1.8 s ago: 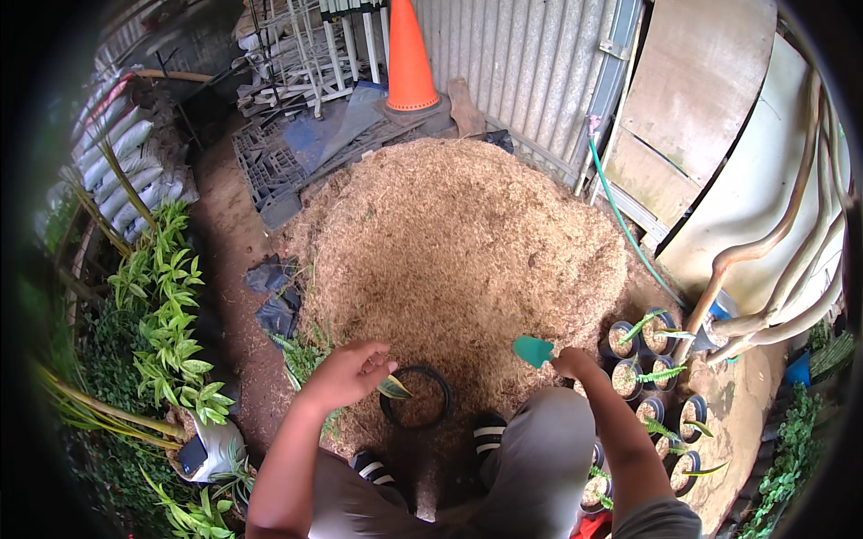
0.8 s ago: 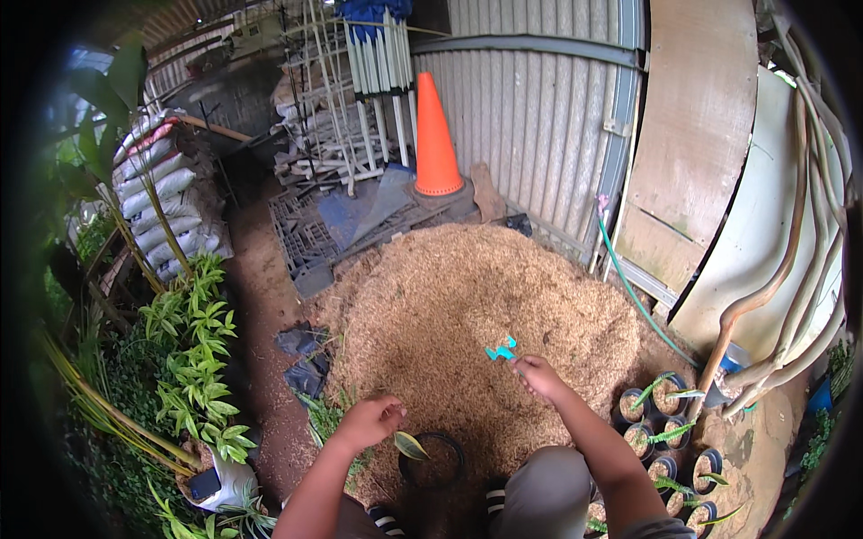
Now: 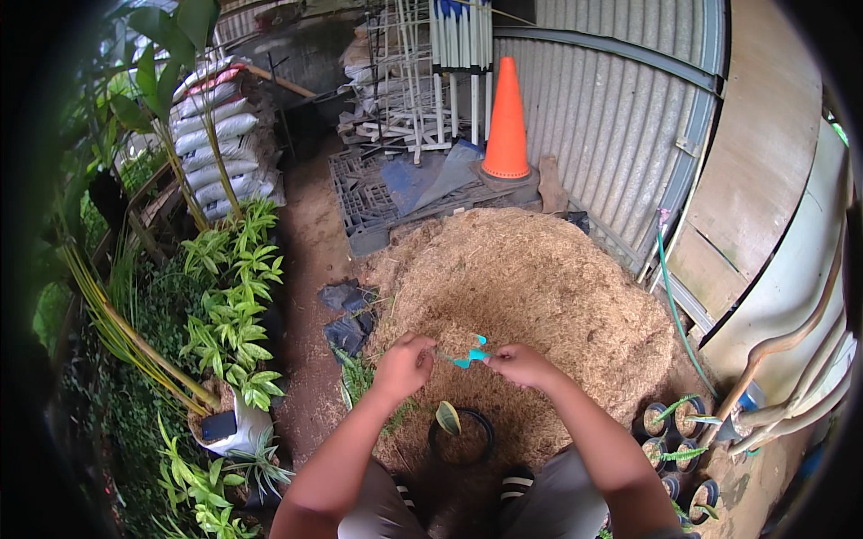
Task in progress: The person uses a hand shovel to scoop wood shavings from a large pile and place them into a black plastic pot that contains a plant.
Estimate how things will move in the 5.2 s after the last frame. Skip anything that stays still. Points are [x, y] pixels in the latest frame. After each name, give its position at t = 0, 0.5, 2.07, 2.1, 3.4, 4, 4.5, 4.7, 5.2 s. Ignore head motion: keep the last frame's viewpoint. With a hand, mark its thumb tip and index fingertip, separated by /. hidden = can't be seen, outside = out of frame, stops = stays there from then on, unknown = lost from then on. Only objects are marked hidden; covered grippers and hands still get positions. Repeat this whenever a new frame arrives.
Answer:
teal hand shovel: [475, 354] [458, 374] [475, 359] [474, 359] [466, 364] [478, 356] [510, 400] [508, 398] [572, 324]
left hand: [430, 356]/[432, 345] [415, 340]/[412, 331] [391, 340]/[390, 333] [399, 344]/[398, 334] [443, 353]/[443, 345] [413, 336]/[414, 329] [451, 384]/[441, 373] [453, 395]/[442, 384] [427, 363]/[435, 355]
right hand: [485, 360]/[496, 371] [473, 380]/[485, 384] [488, 364]/[498, 374] [488, 365]/[499, 375] [479, 370]/[494, 380] [493, 360]/[506, 371] [521, 398]/[540, 395] [524, 392]/[542, 387] [581, 338]/[591, 347]

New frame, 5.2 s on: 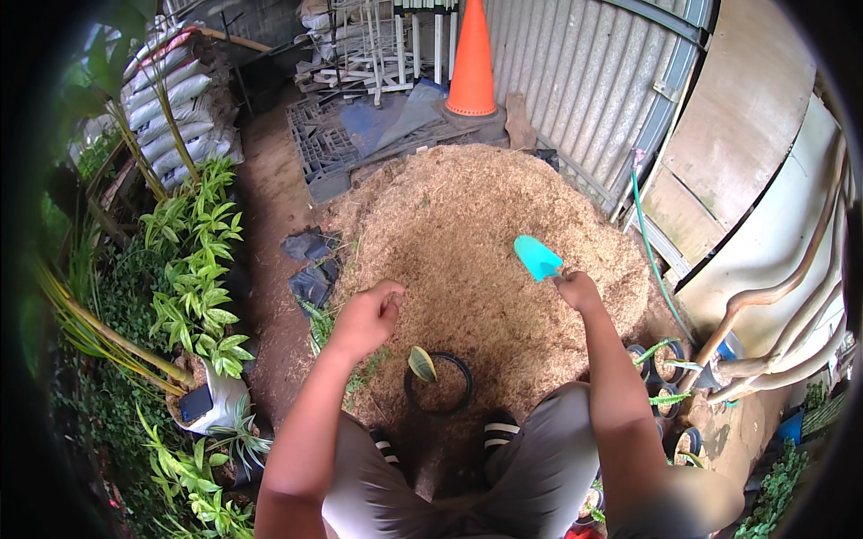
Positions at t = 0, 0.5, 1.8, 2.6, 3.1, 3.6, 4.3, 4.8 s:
teal hand shovel: [543, 261] [472, 306] [473, 239] [447, 303] [436, 308] [438, 319] [478, 319] [465, 343]
left hand: [392, 308]/[400, 299] [375, 296]/[375, 296] [397, 303]/[398, 293] [381, 295]/[380, 282] [388, 294]/[385, 285] [426, 300]/[421, 293] [430, 354]/[412, 349] [422, 362]/[430, 357]
right hand: [554, 277]/[565, 286] [478, 309]/[493, 313] [481, 246]/[492, 267] [461, 305]/[485, 312] [453, 314]/[476, 317] [451, 322]/[478, 324] [491, 320]/[515, 321] [480, 342]/[495, 334]

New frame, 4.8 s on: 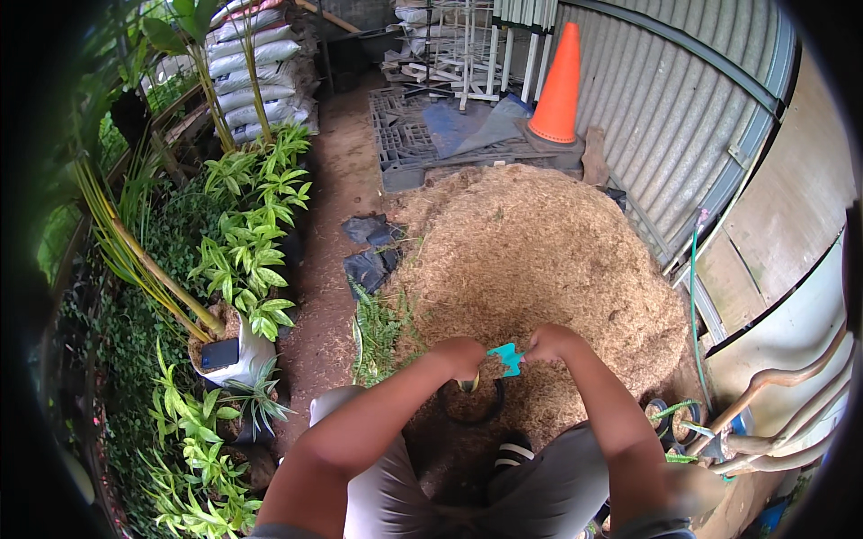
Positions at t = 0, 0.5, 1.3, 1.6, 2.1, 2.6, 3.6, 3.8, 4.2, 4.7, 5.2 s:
teal hand shovel: [508, 360] [511, 366] [510, 356] [520, 343] [507, 361] [483, 370] [510, 356] [511, 351] [518, 351] [510, 370] [497, 377]
left hand: [465, 369]/[473, 366] [473, 352]/[468, 344] [447, 411]/[441, 407] [444, 411]/[437, 404] [463, 377]/[458, 362] [468, 395]/[466, 390] [440, 401]/[443, 390] [432, 380]/[433, 364] [438, 382]/[426, 375] [451, 380]/[436, 379] [463, 405]/[456, 399]
right hand: [522, 363]/[538, 358] [538, 365]/[552, 364] [536, 358]/[538, 359] [535, 355]/[541, 356] [535, 367]/[537, 369] [512, 370]/[509, 365] [538, 360]/[537, 356] [537, 355]/[536, 350] [544, 357]/[542, 354] [538, 368]/[538, 366] [520, 376]/[525, 379]

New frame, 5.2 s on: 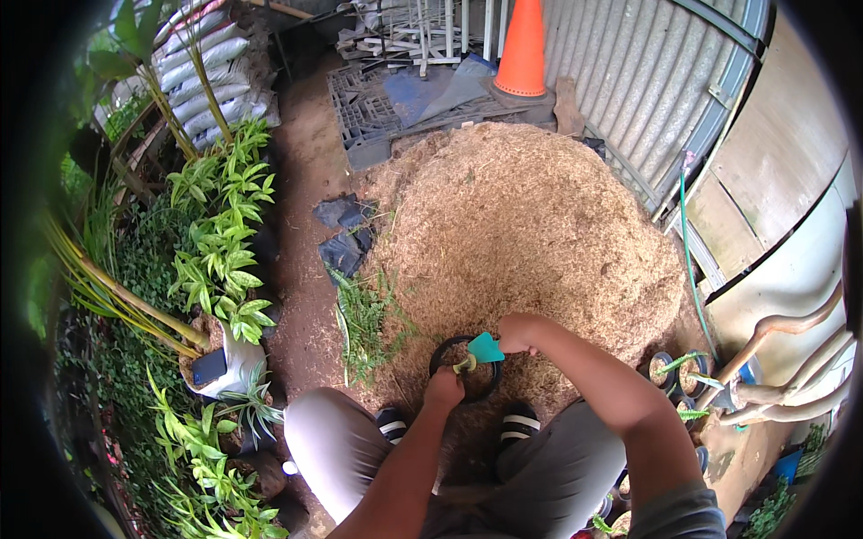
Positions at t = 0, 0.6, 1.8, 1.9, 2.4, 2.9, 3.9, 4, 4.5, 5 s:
teal hand shovel: [488, 348] [489, 355] [494, 288] [501, 269] [496, 287] [470, 277] [483, 260] [470, 278] [459, 300] [456, 292]
left hand: [459, 379]/[451, 373] [482, 394]/[470, 378] [476, 408]/[463, 401] [464, 380]/[452, 376] [398, 301]/[413, 277] [402, 296]/[409, 275] [440, 261]/[436, 255] [444, 270]/[440, 263] [445, 287]/[440, 282] [428, 281]/[428, 274]
right hand: [513, 344]/[518, 347] [505, 351]/[513, 351] [526, 294]/[533, 302] [532, 286]/[537, 300] [511, 298]/[529, 303] [468, 289]/[477, 300] [500, 272]/[518, 285] [488, 292]/[505, 298] [474, 313]/[492, 315] [474, 308]/[495, 310]

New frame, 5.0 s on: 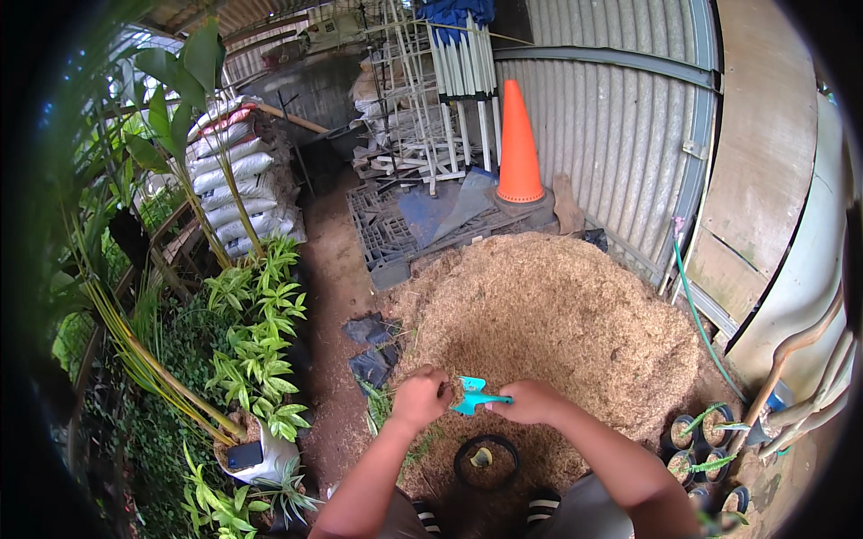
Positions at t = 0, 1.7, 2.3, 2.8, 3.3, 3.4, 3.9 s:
teal hand shovel: [471, 398] [531, 400] [527, 405] [516, 435] [517, 413] [529, 413] [509, 422]
left hand: [446, 390]/[445, 384] [455, 401]/[455, 394] [457, 411]/[458, 405] [459, 413]/[457, 403] [455, 415]/[453, 407] [458, 414]/[456, 406] [440, 393]/[435, 391]
right hand: [487, 409]/[508, 410] [562, 402]/[564, 401] [544, 410]/[547, 406] [525, 430]/[527, 425] [538, 408]/[541, 403] [546, 405]/[549, 402] [586, 314]/[587, 321]

